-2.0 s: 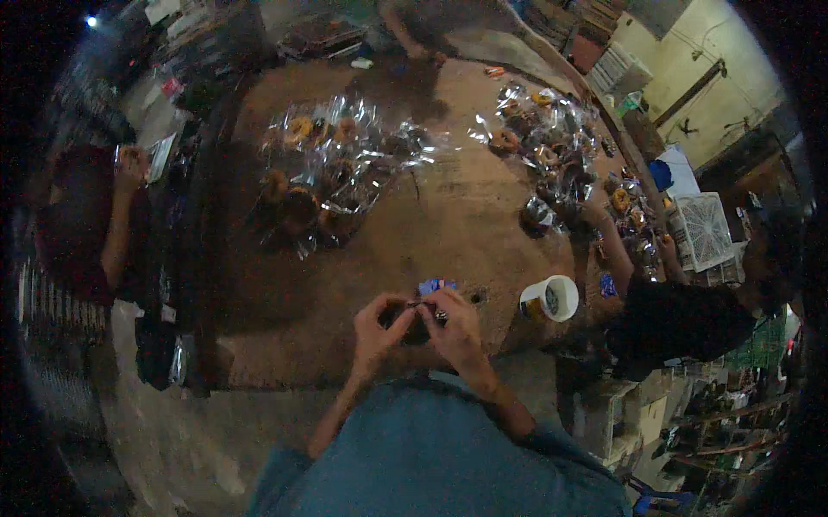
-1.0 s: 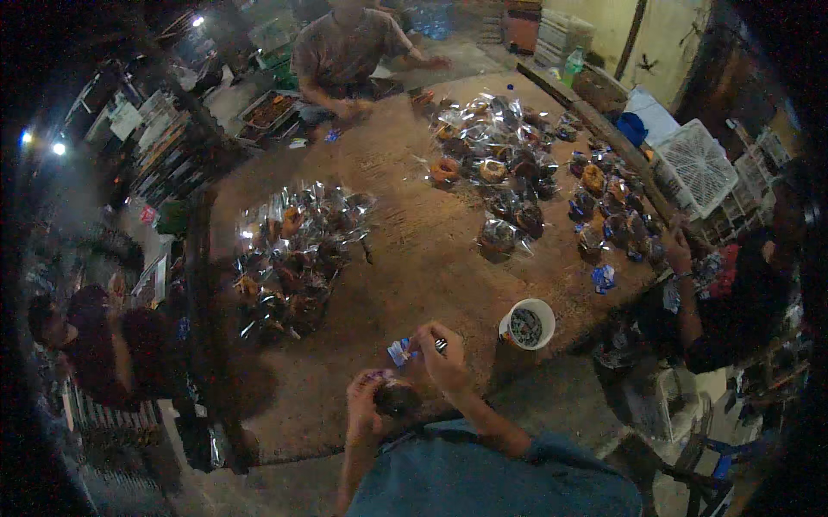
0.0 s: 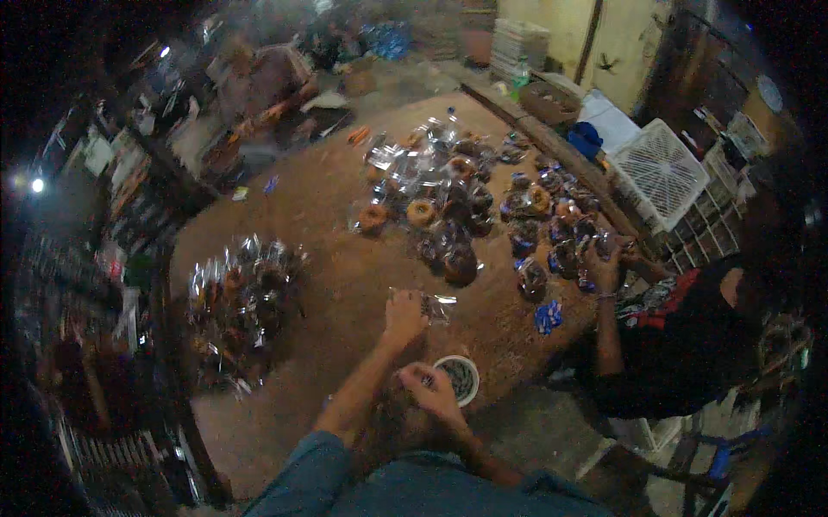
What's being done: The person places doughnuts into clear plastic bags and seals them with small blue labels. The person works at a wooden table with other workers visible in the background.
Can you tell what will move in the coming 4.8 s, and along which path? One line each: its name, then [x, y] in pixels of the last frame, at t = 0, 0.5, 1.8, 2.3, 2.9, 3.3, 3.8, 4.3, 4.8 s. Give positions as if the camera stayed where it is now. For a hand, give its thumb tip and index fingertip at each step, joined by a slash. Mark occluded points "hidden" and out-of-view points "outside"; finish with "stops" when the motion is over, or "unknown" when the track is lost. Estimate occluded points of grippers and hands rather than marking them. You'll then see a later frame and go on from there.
bagged chocolate doughnut: [419, 310] [351, 370] [326, 447] [325, 447] [337, 446] [329, 451] [330, 452] [331, 442] [342, 438]
small metal stapler: [426, 381] [408, 387] hidden hidden hidden hidden hidden hidden hidden
left hand: [425, 320]/[413, 295] [356, 359]/[337, 338] [312, 440]/[311, 435] [315, 442]/[310, 435] [325, 443]/[320, 434] [317, 436]/[318, 429] [319, 433]/[317, 428] [319, 427]/[316, 420] [330, 423]/[328, 416]
right hand: [402, 376]/[397, 378] [390, 382]/[387, 381] [331, 438]/[335, 421] [326, 434]/[328, 426] [339, 427]/[341, 421] [342, 410]/[346, 396] [379, 400]/[382, 384] [369, 398]/[372, 385] [369, 402]/[372, 387]

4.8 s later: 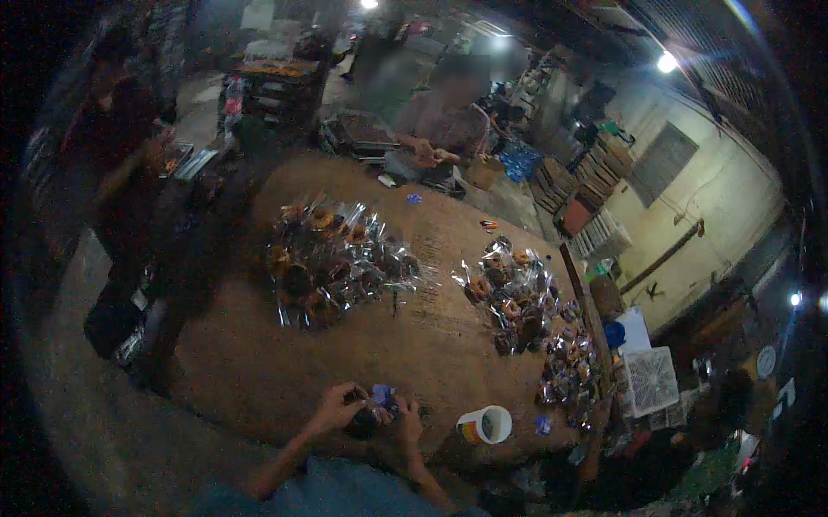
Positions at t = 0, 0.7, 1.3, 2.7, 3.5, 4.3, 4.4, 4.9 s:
bagged chocolate doughnut: [364, 421] [352, 425] [363, 424] [369, 426] [334, 414] [309, 416] [314, 419] [372, 422]
left hand: [363, 402]/[362, 396] [353, 407]/[354, 401] [362, 408]/[361, 400] [370, 408]/[365, 400] [332, 392]/[332, 391] [312, 395]/[312, 395] [318, 400]/[319, 400] [374, 402]/[375, 399]
right hand: [385, 408]/[397, 398] [385, 406]/[392, 397] [386, 412]/[392, 399] [389, 410]/[394, 394] [389, 413]/[396, 399] [396, 407]/[400, 408] [400, 409]/[401, 412] [441, 393]/[443, 388]

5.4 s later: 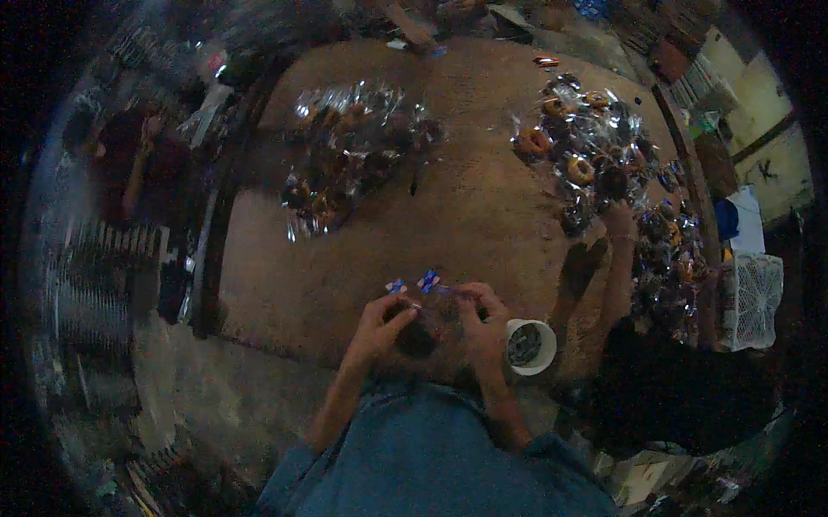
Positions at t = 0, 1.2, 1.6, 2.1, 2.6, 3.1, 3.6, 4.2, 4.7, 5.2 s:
bagged chocolate doughnut: [415, 336] [400, 326] [415, 323] [500, 317] hidden hidden hidden hidden hidden hidden
bagged chocolate-topped golden doughnut: [573, 220] [573, 220] [573, 220] [573, 220] [550, 213] [521, 283] [441, 324] [373, 341] [361, 346] [411, 356]
small metal stapler: [476, 308] [425, 315] [460, 311] [577, 330] [577, 364] [568, 311] [501, 321] [414, 323] [402, 335] [438, 335]
small blue label: [444, 291] [408, 297] [455, 296] [520, 294] hidden hidden hidden hidden hidden hidden
left hand: [412, 314]/[414, 306] [403, 306]/[407, 296] [421, 318]/[424, 304] [500, 289]/[501, 288] [550, 193]/[544, 198] [529, 251]/[542, 240] [439, 313]/[440, 301] [355, 328]/[366, 317] [339, 317]/[347, 310] [400, 348]/[395, 336]
right hand: [457, 300]/[454, 287] [412, 304]/[418, 296] [442, 287]/[452, 281] [570, 294]/[570, 286] [571, 343]/[577, 333] [558, 296]/[560, 283] [475, 304]/[478, 303] [389, 311]/[399, 311] [372, 333]/[391, 320] [415, 342]/[417, 317]

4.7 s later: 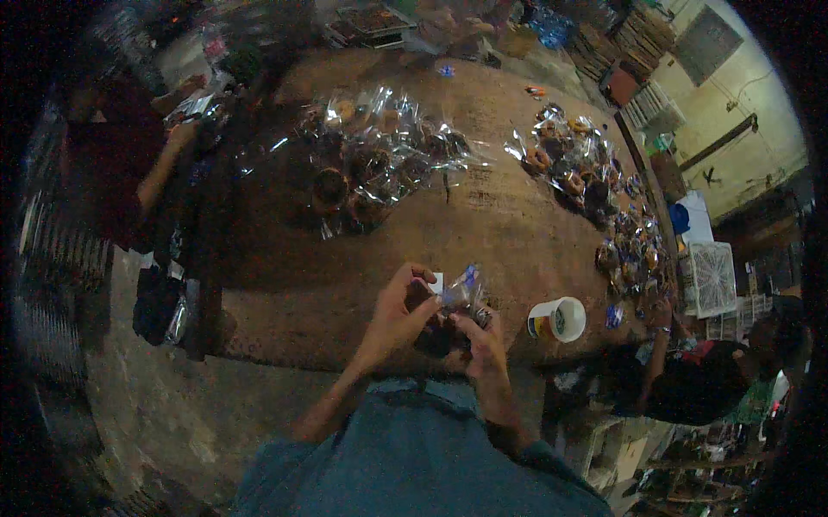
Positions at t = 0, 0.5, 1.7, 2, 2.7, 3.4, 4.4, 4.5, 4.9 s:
bagged chocolate-topped golden doughnut: [439, 333] [478, 338] [481, 315] [454, 314] [436, 334] [485, 329] [467, 332] [465, 333] [483, 334]
small metal stapler: [480, 315] [502, 314] [516, 312] [496, 301] [477, 270] [517, 319] [514, 303] [513, 304] [513, 318]
small blue label: [471, 275] [471, 275] [471, 275] [471, 275] [464, 269] [494, 308] [474, 308] [472, 309] [495, 309]
left hand: [433, 300]/[438, 294] [481, 327]/[472, 317] [481, 307]/[487, 296] [455, 305]/[451, 297] [431, 329]/[428, 322] [495, 314]/[493, 306] [475, 334]/[478, 323] [474, 337]/[477, 325] [483, 308]/[485, 300]
right hand: [453, 317]/[462, 304] [483, 324]/[481, 301] [499, 307]/[498, 304] [478, 296]/[478, 292] [471, 271]/[473, 263] [505, 314]/[506, 310] [506, 290]/[496, 297] [503, 293]/[494, 299] [506, 316]/[500, 307]

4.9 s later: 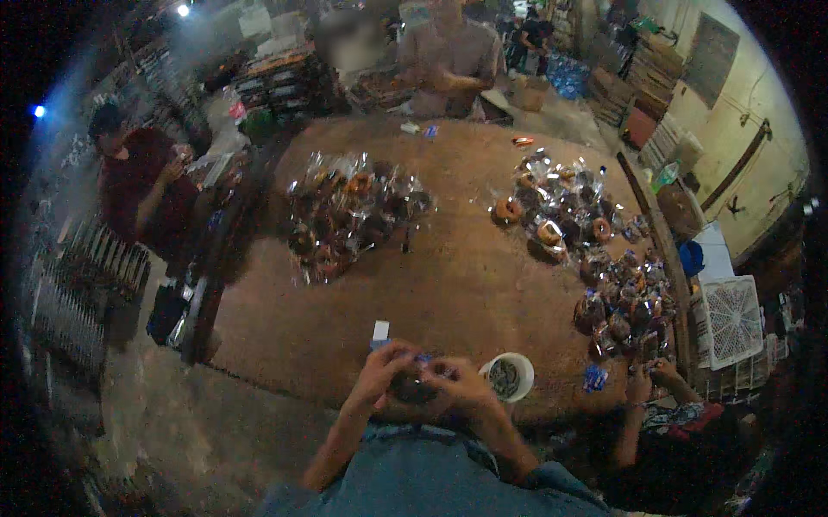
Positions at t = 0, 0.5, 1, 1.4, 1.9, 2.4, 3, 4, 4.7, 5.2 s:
bagged dark glazed doughnut: [415, 204] [415, 204] [429, 215] [435, 276] [423, 379] [425, 380] [430, 372] [411, 380] [336, 338] [358, 361]
small metal stapler: [442, 371] [503, 387] [507, 387] [494, 346] [460, 360] [455, 369] [458, 368] [456, 370] [421, 345] [418, 358]
left hand: [407, 357]/[412, 350] [431, 243]/[428, 236] [435, 204]/[438, 194] [434, 277]/[434, 262] [407, 352]/[420, 358] [424, 347]/[426, 338] [425, 360]/[427, 349] [423, 363]/[423, 353] [343, 333]/[347, 327] [354, 351]/[354, 343]
right hand: [431, 367]/[433, 359] [503, 383]/[498, 381] [489, 376]/[486, 377] [479, 335]/[476, 331] [438, 353]/[449, 346] [435, 366]/[443, 355] [436, 365]/[440, 359] [441, 361]/[445, 360] [414, 349]/[417, 339] [414, 362]/[418, 351]

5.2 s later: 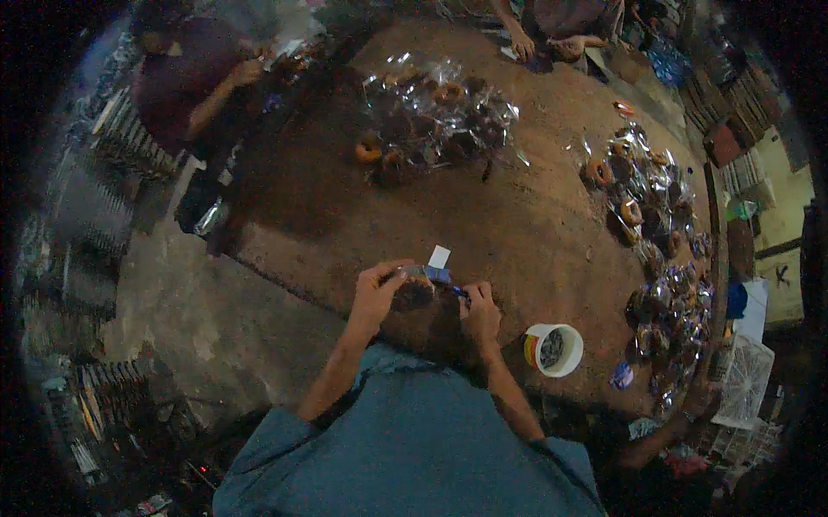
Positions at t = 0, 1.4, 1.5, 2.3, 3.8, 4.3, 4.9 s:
bagged dark glazed doughnut: [413, 291] [431, 291] [426, 292] [431, 329] [431, 297] [442, 304] [462, 312]
small metal stapler: [466, 296] [468, 282] [460, 286] [457, 317] [462, 299] [522, 296] [517, 288]
small blue label: [457, 291] [448, 264] [442, 267] [436, 307] [443, 274] [453, 287] hidden
left hand: [406, 275]/[408, 266] [436, 268]/[444, 253] [436, 270]/[442, 262] [436, 315]/[439, 307] [436, 281]/[440, 273] [446, 293]/[447, 282] [462, 315]/[465, 297]
right hand: [460, 300]/[468, 288] [451, 267]/[453, 270] [444, 269]/[449, 272] [449, 312]/[453, 302] [445, 289]/[453, 285] [521, 277]/[515, 275] [521, 265]/[510, 271]

